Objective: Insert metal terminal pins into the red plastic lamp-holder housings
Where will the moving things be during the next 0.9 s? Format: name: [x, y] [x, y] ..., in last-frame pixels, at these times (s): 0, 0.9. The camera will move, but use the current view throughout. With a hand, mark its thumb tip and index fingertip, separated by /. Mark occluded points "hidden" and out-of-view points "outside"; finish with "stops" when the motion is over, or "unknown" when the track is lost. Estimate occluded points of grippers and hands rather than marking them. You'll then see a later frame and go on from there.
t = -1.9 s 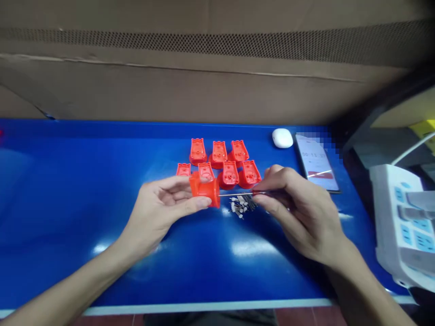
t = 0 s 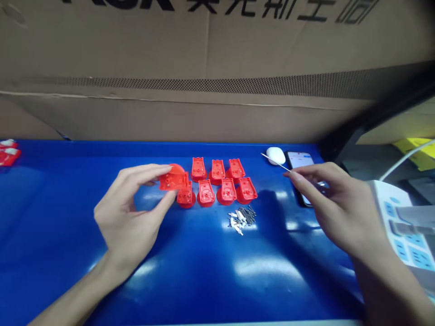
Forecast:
red plastic lamp-holder housing: [174, 179] [167, 172]
small screwdriver: [284, 168] [241, 157]
left hand: [176, 189]/[171, 167] [173, 177]/[164, 160]
right hand: [290, 176]/[287, 177] [249, 156]/[243, 159]

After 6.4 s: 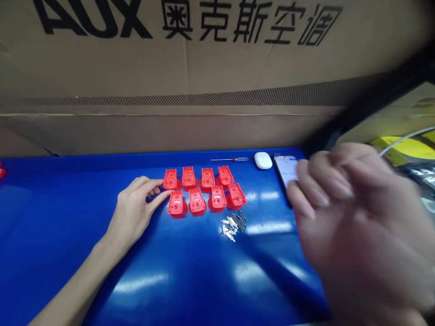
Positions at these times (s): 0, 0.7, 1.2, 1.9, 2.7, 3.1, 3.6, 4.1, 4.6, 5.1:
left hand: [170, 191]/[168, 184] [170, 192]/[168, 184] [170, 192]/[169, 184] [170, 194]/[169, 187] [167, 188]/[165, 171] [166, 188]/[166, 175] [167, 189]/[173, 175] [170, 195]/[180, 179] stops
right hand: [345, 172]/[319, 173] [241, 158]/[238, 157] [227, 161]/[227, 157] [188, 179]/[188, 172] [253, 172]/[249, 167] [250, 172]/[248, 168] [240, 188]/[240, 181] [239, 186]/[240, 182] [247, 177]/[245, 178] [245, 181]/[249, 188]

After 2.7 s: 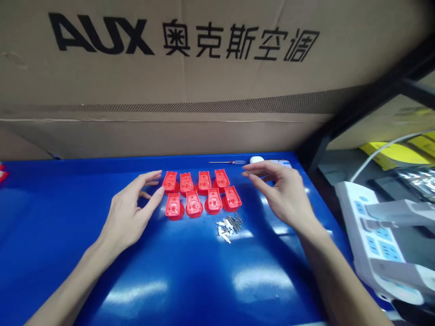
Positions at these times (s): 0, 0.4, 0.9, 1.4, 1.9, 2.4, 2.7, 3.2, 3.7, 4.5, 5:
red plastic lamp-holder housing: [232, 198] [232, 198] [232, 198] [232, 198] [232, 198] [232, 198] [230, 200] [230, 200] [230, 200] [242, 193] [204, 255]
left hand: [166, 190]/[164, 174] [165, 190]/[166, 178] [166, 191]/[172, 178] [168, 197]/[178, 181] [170, 197]/[177, 183] [169, 198]/[177, 185] [164, 193]/[172, 181] [158, 188]/[161, 178] [160, 190]/[162, 178] [156, 191]/[157, 178] [216, 280]/[214, 238]
right hand: [248, 175]/[245, 170] [245, 175]/[244, 171] [235, 190]/[235, 183] [234, 188]/[236, 184] [242, 179]/[240, 180] [241, 183]/[245, 191] [235, 191]/[242, 201] [235, 194]/[240, 199] [235, 190]/[238, 196] [250, 189]/[254, 195] [212, 239]/[218, 249]

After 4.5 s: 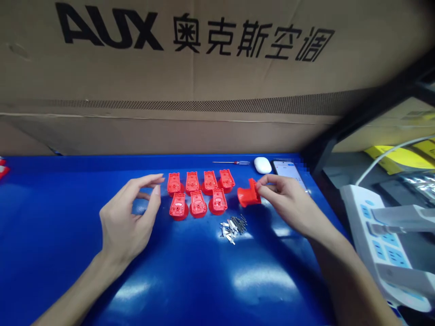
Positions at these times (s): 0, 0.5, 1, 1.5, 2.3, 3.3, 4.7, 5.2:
red plastic lamp-holder housing: [249, 194] [211, 256] [211, 256] [209, 248] [207, 248] [208, 245] [203, 258] [197, 244]
thin metal pin: hidden hidden hidden hidden hidden [238, 192] [234, 202] [220, 227]
left hand: [159, 190]/[160, 176] [220, 282]/[219, 239] [214, 270]/[218, 239] [213, 262]/[218, 231] [207, 258]/[218, 231] [208, 259]/[217, 229] [202, 269]/[221, 243] [204, 251]/[210, 217]
right hand: [254, 189]/[258, 196] [216, 240]/[222, 250] [230, 221]/[224, 222] [231, 211]/[226, 202] [231, 203]/[231, 200] [238, 194]/[233, 190] [237, 195]/[246, 200] [220, 235]/[230, 227]

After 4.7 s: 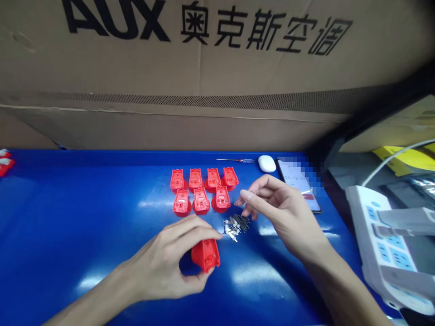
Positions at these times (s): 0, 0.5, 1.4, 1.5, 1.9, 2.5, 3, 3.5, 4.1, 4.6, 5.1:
red plastic lamp-holder housing: [207, 254] [201, 240] [202, 239] [202, 239] [201, 236] [196, 226] stops
thin metal pin: [238, 199] [224, 224] [216, 223] [216, 223] [215, 224] [215, 221] [213, 222] [212, 223] [211, 225] [212, 225] [215, 224]
left hand: [205, 264]/[224, 240] [207, 247]/[214, 214] [208, 252]/[213, 217] [207, 251]/[211, 218] [206, 251]/[207, 213] [203, 235]/[205, 208] [203, 234]/[206, 210] [202, 234]/[206, 210] [203, 235]/[207, 211] [202, 238]/[208, 213] [203, 234]/[208, 209]
right hand: [242, 193]/[250, 198] [225, 232]/[234, 224] [221, 226]/[223, 225] [220, 224]/[223, 225] [217, 230]/[216, 228] [219, 227]/[216, 223] [219, 226]/[216, 225] [219, 228]/[217, 228] [217, 228]/[221, 233] [218, 226]/[225, 239] [220, 229]/[216, 227]

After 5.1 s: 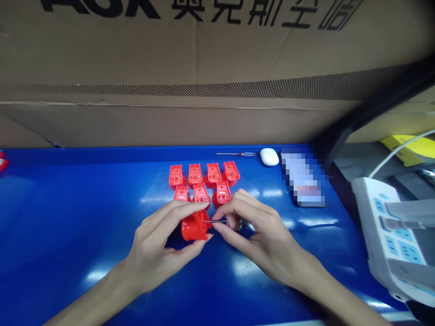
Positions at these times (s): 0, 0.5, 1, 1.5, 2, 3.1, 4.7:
red plastic lamp-holder housing: [196, 225] [196, 227] [204, 239] [204, 237] [200, 229] [199, 230] [205, 227]
thin metal pin: [215, 221] [211, 223] hidden hidden hidden [213, 242] [216, 242]
left hand: [203, 232]/[206, 206] [201, 234]/[206, 209] [209, 247]/[213, 221] [210, 247]/[212, 218] [209, 243]/[206, 209] [201, 235]/[198, 200] [179, 249]/[195, 233]
right hand: [220, 227]/[216, 224] [217, 226]/[218, 227] [213, 228]/[228, 238] [216, 228]/[236, 244] [218, 228]/[216, 227] [216, 239]/[214, 239] [218, 239]/[219, 237]

